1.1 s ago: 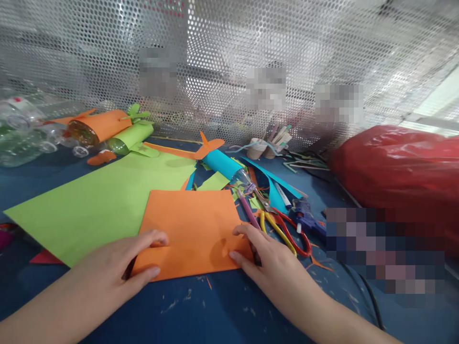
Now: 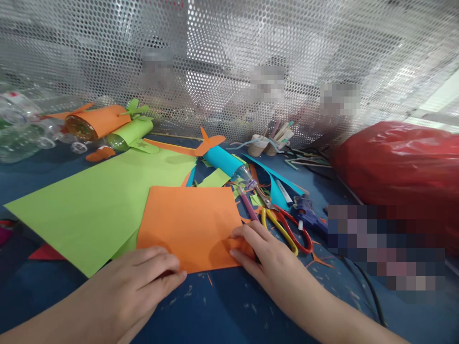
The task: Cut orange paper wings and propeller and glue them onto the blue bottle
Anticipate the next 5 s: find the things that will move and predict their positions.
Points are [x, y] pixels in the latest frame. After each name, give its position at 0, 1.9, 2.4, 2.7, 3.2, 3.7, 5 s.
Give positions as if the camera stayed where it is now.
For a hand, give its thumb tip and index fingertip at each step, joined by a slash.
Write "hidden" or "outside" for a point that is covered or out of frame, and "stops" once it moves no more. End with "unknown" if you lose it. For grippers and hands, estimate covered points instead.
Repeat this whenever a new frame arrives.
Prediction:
orange paper sheet: [191, 228] [194, 229] [192, 230] [194, 230] [196, 228] [201, 240] [215, 250]
right hand: [236, 247]/[232, 244] [258, 270]/[262, 288] [264, 273]/[262, 286] [255, 260]/[258, 276] [232, 263]/[222, 230] [238, 267]/[225, 267] [231, 312]/[221, 255]

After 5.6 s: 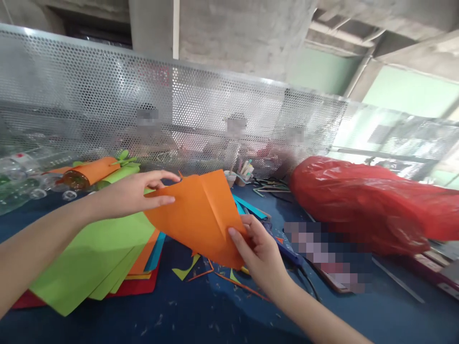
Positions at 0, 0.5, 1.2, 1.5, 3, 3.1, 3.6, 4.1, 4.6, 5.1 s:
orange paper sheet: [199, 216] [204, 210] [170, 213] [166, 211] [159, 203] [154, 197] [147, 196] [154, 199] stops
scissors with yellow and red handles: [238, 239] [238, 239] [239, 242] [237, 240] [244, 229] [240, 235] [226, 254] stops
left hand: [173, 198]/[177, 180] [165, 193]/[182, 203] [152, 220]/[155, 222] [151, 220]/[152, 219] [145, 214]/[146, 209] [140, 209]/[142, 202] [138, 206]/[137, 197] [141, 209]/[140, 201] stops
right hand: [231, 229]/[228, 227] [241, 212]/[241, 213] [239, 233]/[239, 241] [243, 248]/[243, 249] [239, 215]/[223, 240] [238, 220]/[223, 247] [216, 263]/[223, 280] [219, 256]/[222, 275] [219, 256]/[220, 276] [219, 257]/[225, 278]

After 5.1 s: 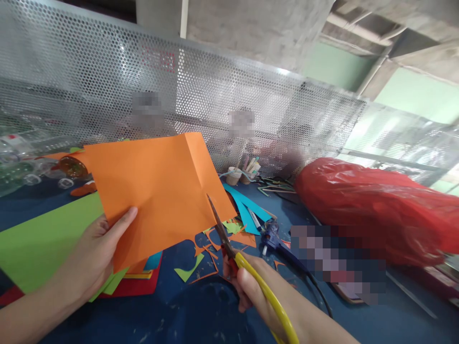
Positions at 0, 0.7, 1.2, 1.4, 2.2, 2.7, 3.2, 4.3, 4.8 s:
orange paper sheet: [158, 194] [160, 195] [160, 195] [160, 195] [159, 197] [158, 198] [158, 200] [163, 202] [164, 203]
right hand: [236, 268]/[237, 288] [236, 262]/[237, 285] [236, 260]/[240, 283] [236, 262]/[240, 283] [231, 262]/[241, 286] [233, 264]/[243, 286] [231, 264]/[242, 283] [246, 265]/[226, 287] [242, 262]/[228, 285]

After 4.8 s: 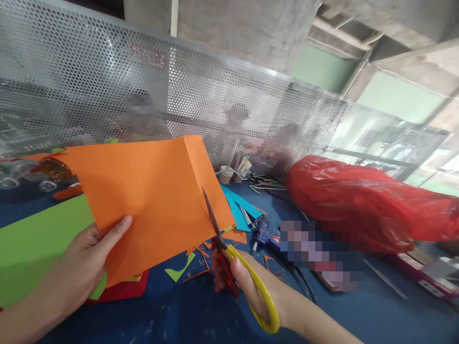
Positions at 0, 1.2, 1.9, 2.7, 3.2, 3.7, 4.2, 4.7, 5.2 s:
orange paper sheet: [153, 203] [154, 203] [154, 203] [155, 204] [160, 209] [165, 215] stops
left hand: [134, 212]/[135, 201] [136, 212]/[133, 200] [136, 211]/[134, 199] [138, 214]/[134, 200] [144, 219]/[137, 203] [141, 219]/[143, 208] [142, 220]/[143, 208] stops
right hand: [229, 258]/[217, 280] [233, 259]/[225, 278] [229, 259]/[226, 279] [226, 257]/[224, 278] [233, 259]/[217, 290] [232, 260]/[212, 282] [232, 251]/[219, 278] [232, 254]/[223, 281] [233, 255]/[230, 282]

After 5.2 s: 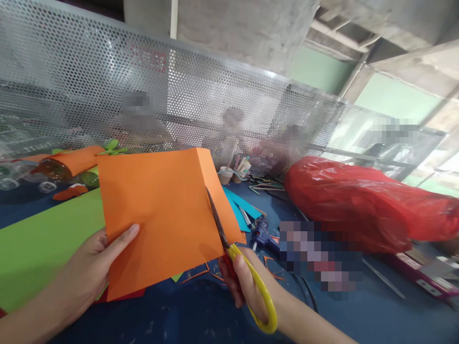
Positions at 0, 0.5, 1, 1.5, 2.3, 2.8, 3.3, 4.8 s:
orange paper sheet: [165, 218] [166, 219] [163, 221] [158, 220] [169, 231] [172, 230] stops
left hand: [144, 221]/[143, 212] [146, 223]/[146, 212] [147, 223]/[145, 213] [144, 220]/[144, 212] [157, 229]/[155, 221] [152, 230]/[151, 221] stops
right hand: [232, 254]/[229, 282] [231, 253]/[229, 281] [228, 243]/[225, 281] [225, 239]/[215, 284] [232, 242]/[211, 289] [235, 248]/[222, 288] [243, 249]/[230, 289] [239, 249]/[234, 282]

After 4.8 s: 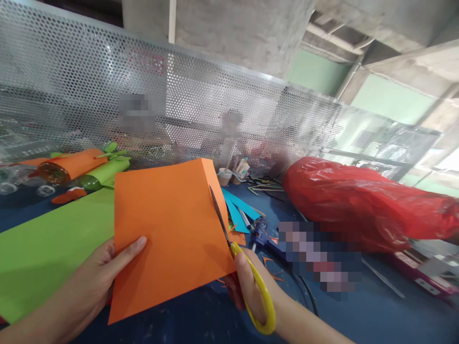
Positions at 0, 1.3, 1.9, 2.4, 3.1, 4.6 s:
orange paper sheet: [172, 234] [174, 237] [177, 239] [177, 239] [178, 239] [176, 243]
left hand: [151, 233]/[152, 223] [153, 235]/[152, 225] [154, 234]/[158, 228] [156, 236]/[158, 229] [160, 246]/[159, 228] [158, 245]/[160, 229]
right hand: [237, 250]/[233, 284] [232, 251]/[221, 271] [232, 249]/[219, 266] [233, 249]/[226, 273] [234, 246]/[220, 270] [235, 241]/[228, 273]

